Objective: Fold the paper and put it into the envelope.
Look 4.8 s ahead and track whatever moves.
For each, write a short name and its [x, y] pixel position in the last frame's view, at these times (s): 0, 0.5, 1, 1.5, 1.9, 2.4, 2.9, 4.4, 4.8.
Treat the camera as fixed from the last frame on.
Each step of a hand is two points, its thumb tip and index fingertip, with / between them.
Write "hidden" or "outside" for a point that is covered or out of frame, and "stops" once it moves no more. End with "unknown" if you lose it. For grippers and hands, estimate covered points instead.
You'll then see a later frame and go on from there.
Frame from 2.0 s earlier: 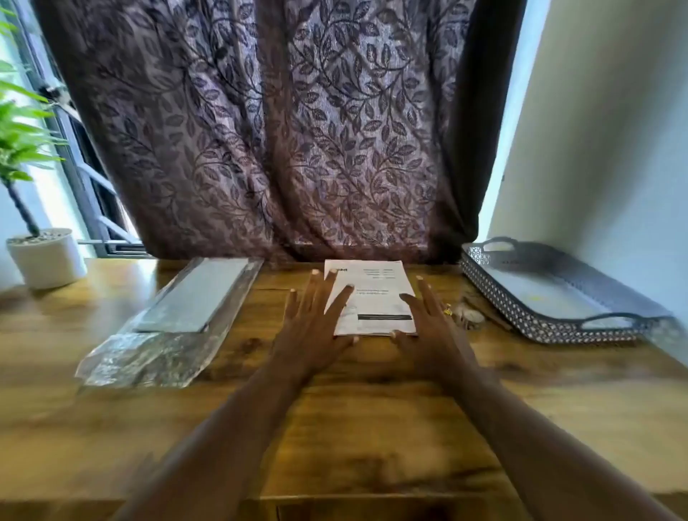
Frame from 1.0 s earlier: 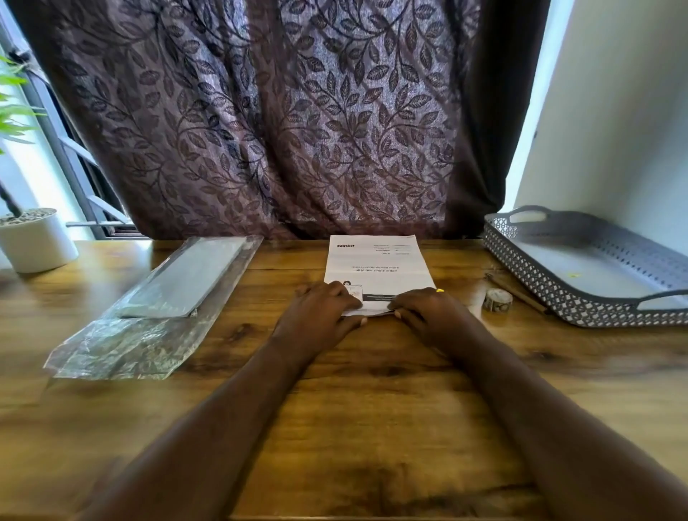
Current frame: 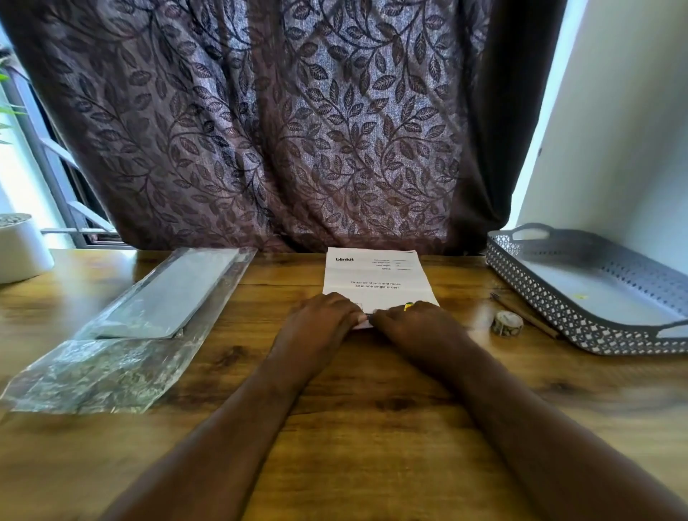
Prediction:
white printed blinkit sheet: [376, 284] [374, 313] [386, 343] [390, 349] stops
stack of printed papers: [376, 288] [375, 322] [399, 359] [404, 363] [398, 348] [456, 383] stops
left hand: [357, 311]/[361, 308] [324, 295]/[325, 299] [331, 304]/[327, 299] [336, 298]/[314, 276] [336, 300]/[314, 277] [336, 304]/[317, 278] [337, 302]/[312, 272] [340, 288]/[341, 284] [362, 279]/[362, 276]
right hand: [384, 325]/[371, 309] [394, 378]/[376, 345] [410, 418]/[386, 388] [431, 307]/[431, 294] [428, 300]/[435, 296] [429, 295]/[439, 278] [436, 279]/[437, 280] [430, 289]/[433, 284] [395, 274]/[390, 270]

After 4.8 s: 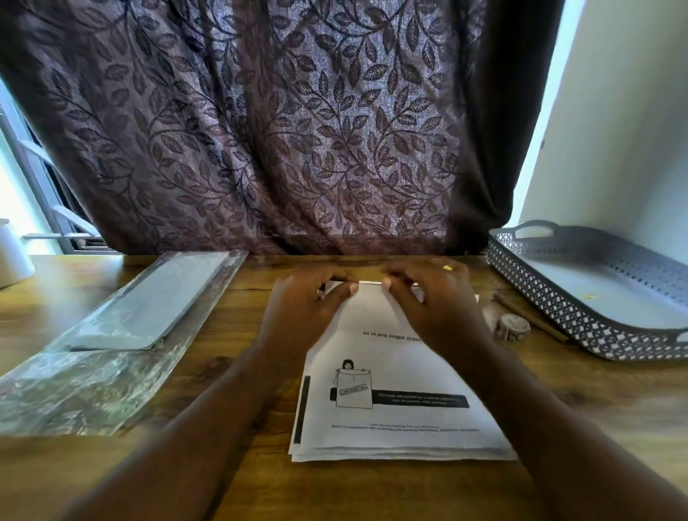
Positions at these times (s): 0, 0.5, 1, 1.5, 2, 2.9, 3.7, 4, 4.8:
white printed blinkit sheet: [385, 360] [388, 366] [368, 358] [365, 353] [352, 365] [384, 327] [373, 329] [368, 345] [368, 351]
left hand: [353, 283]/[354, 280] [349, 287]/[353, 284] [321, 282]/[324, 282] [313, 281]/[314, 275] [356, 295]/[366, 297] [300, 267]/[311, 270] [314, 292]/[320, 277] [296, 288]/[316, 295] [337, 301]/[342, 294]
right hand: [389, 277]/[383, 272] [387, 288]/[383, 289] [426, 293]/[426, 297] [426, 285]/[430, 292] [394, 291]/[392, 289] [430, 290]/[422, 278] [432, 296]/[420, 285] [440, 298]/[418, 301] [375, 302]/[374, 316]

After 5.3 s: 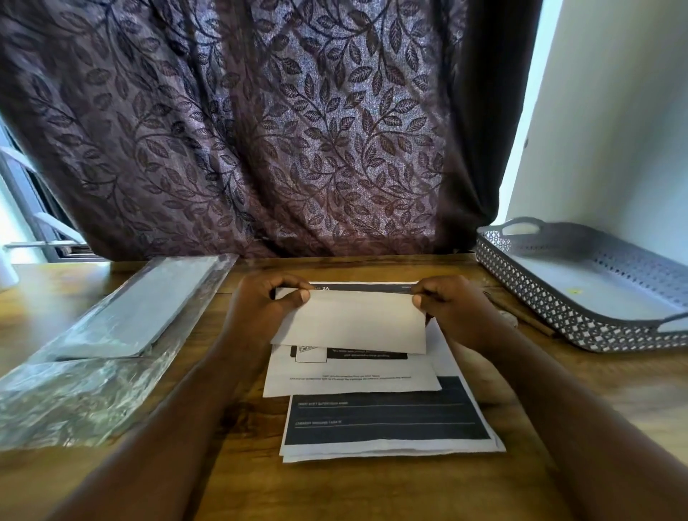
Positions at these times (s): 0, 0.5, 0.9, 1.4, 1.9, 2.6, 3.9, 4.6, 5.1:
white printed blinkit sheet: [351, 335] [349, 333] [353, 328] [357, 321] [365, 317] [354, 278] [423, 265] [381, 273] [320, 270]
left hand: [306, 294]/[312, 289] [354, 293]/[361, 279] [328, 290]/[332, 291] [294, 282]/[298, 282] [293, 277]/[294, 278] [292, 293]/[302, 275] [357, 291]/[361, 280] [333, 288]/[343, 290] [363, 291]/[360, 274]
right hand: [415, 300]/[410, 310] [380, 294]/[382, 293] [397, 288]/[396, 288] [418, 284]/[421, 287] [431, 278]/[431, 281] [411, 310]/[404, 284] [382, 284]/[377, 270] [447, 261]/[433, 259] [392, 283]/[380, 277]

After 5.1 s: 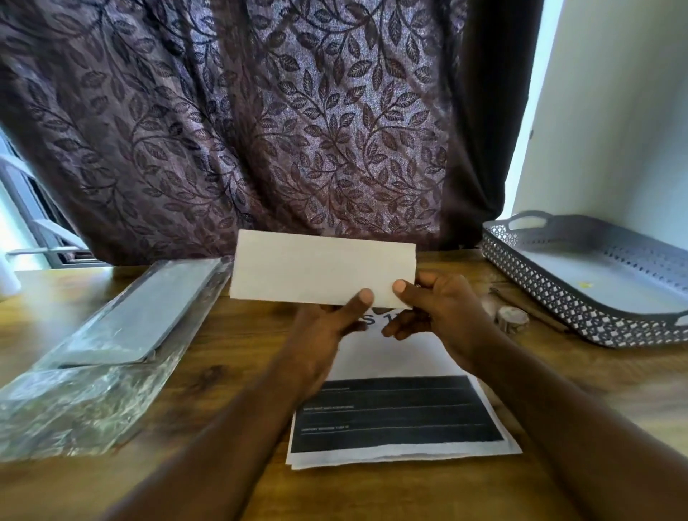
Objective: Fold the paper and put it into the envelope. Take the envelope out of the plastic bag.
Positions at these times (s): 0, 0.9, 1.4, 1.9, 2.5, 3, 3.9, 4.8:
white printed blinkit sheet: [324, 270] [345, 265] [359, 269] [377, 303] [379, 330] [404, 325] stops
white envelope: hidden hidden hidden hidden hidden hidden [61, 331] [77, 316]
clear plastic bag of envelopes: [110, 346] [110, 346] [110, 346] [110, 346] [110, 346] [110, 346] [122, 343] [139, 329]
left hand: [368, 291]/[365, 273] [290, 260]/[297, 258] [293, 269]/[296, 255] [320, 301]/[323, 280] [321, 313]/[319, 308] [173, 338]/[196, 323] outside outside
right hand: [397, 282]/[386, 275] [406, 288]/[397, 278] [426, 283]/[412, 273] [434, 280]/[433, 274] [422, 303]/[427, 299] [239, 354]/[239, 339] [1, 454]/[17, 444] [66, 368]/[75, 356]

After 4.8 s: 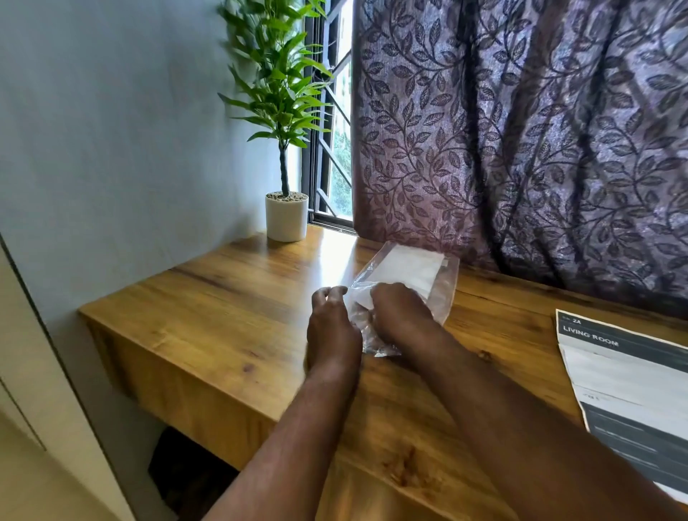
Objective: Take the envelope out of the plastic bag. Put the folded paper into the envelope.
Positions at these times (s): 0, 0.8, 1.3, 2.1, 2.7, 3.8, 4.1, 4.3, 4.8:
white envelope: [403, 274] [402, 275] [411, 272] [595, 312] [575, 377] [597, 381] [606, 388] [606, 388] [610, 381]
clear plastic bag of envelopes: [403, 295] [402, 292] [400, 324] [393, 300] stops
left hand: [343, 321]/[343, 285] [341, 324]/[341, 284] [356, 313]/[350, 293] [568, 288]/[567, 298] [587, 350]/[591, 336] [603, 325]/[595, 331] [628, 335]/[609, 336] [626, 331]/[606, 335] [631, 332]/[611, 331]
right hand: [380, 307]/[378, 300] [371, 297]/[365, 292] [439, 225]/[431, 232] outside/[652, 322] [680, 337]/[681, 314] outside outside outside outside/[657, 371]

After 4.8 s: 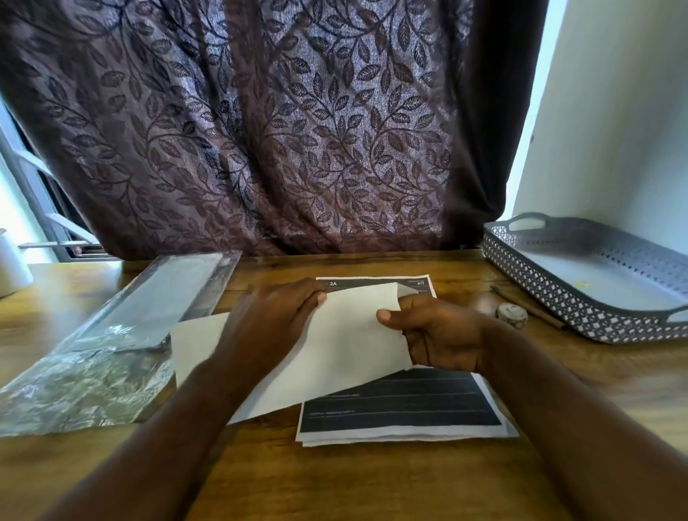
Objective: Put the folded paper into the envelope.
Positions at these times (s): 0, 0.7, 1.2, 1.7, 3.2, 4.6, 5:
white printed blinkit sheet: [405, 330] [405, 330] [405, 330] [373, 328] [421, 249] hidden hidden
white envelope: [306, 349] [308, 304] [294, 303] [298, 297] [280, 292] [304, 301] [302, 301]
left hand: [319, 292]/[322, 293] [362, 363]/[361, 264] [331, 333]/[324, 248] [334, 341]/[310, 245] [329, 328]/[286, 238] [349, 341]/[315, 246] [347, 343]/[315, 247]
right hand: [379, 316]/[360, 317] [397, 277]/[367, 277] [430, 254]/[410, 269] [404, 338]/[410, 300] [476, 224]/[472, 221] [393, 289]/[371, 290] [380, 303]/[364, 300]

